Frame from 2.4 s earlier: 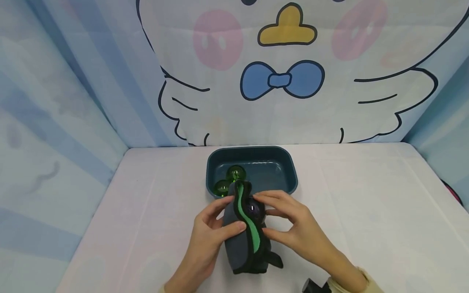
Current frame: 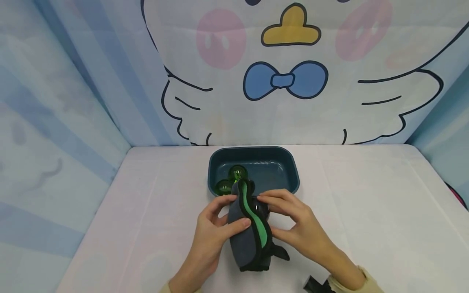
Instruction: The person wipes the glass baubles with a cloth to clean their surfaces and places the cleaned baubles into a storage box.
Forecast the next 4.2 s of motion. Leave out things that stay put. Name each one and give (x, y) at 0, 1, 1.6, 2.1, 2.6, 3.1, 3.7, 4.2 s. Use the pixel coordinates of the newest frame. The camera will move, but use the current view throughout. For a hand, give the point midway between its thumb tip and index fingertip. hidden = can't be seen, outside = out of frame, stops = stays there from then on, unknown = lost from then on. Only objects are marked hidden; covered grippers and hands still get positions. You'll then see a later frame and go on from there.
dark grey cloth with green lining: (251, 229) (252, 233) (251, 240) stops
purple glass bauble: (259, 208) (260, 212) (260, 216) (260, 216) (262, 215) (260, 216) (264, 217) (264, 214)
left hand: (245, 205) (246, 210) (246, 215) stops

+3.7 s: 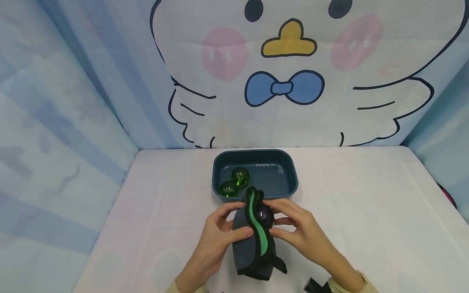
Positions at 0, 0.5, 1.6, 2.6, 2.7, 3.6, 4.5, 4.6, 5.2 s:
right hand: (267, 215) (266, 213) (265, 208) (266, 209) (265, 205) (266, 209) stops

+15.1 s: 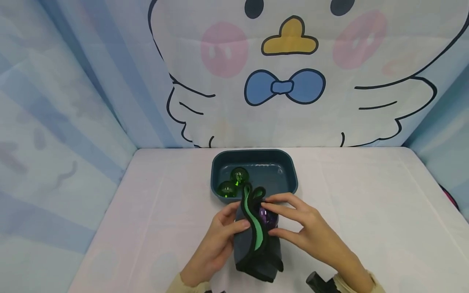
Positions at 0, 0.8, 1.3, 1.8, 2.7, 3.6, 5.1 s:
dark grey cloth with green lining: (256, 236) (254, 235) (254, 234) (254, 235) (249, 233) (215, 227) (199, 227)
purple glass bauble: (267, 216) (265, 215) (265, 212) (266, 215) (264, 212) (267, 194) (266, 187)
left hand: (251, 211) (248, 211) (249, 210) (248, 210) (246, 211) (215, 210) (202, 213)
right hand: (268, 220) (266, 216) (266, 213) (265, 216) (263, 210) (269, 191) (264, 183)

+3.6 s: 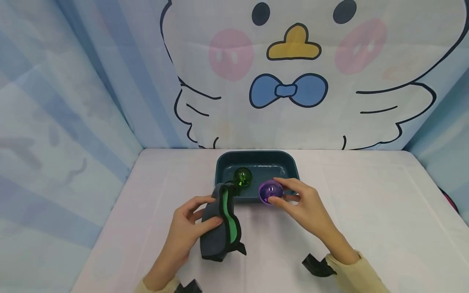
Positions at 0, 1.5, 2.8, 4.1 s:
dark grey cloth with green lining: (221, 224) (205, 224) (223, 232) (219, 232)
purple glass bauble: (270, 193) (269, 187) (261, 183) (261, 183)
left hand: (221, 208) (208, 211) (212, 217) (207, 216)
right hand: (272, 190) (267, 184) (272, 185) (280, 197)

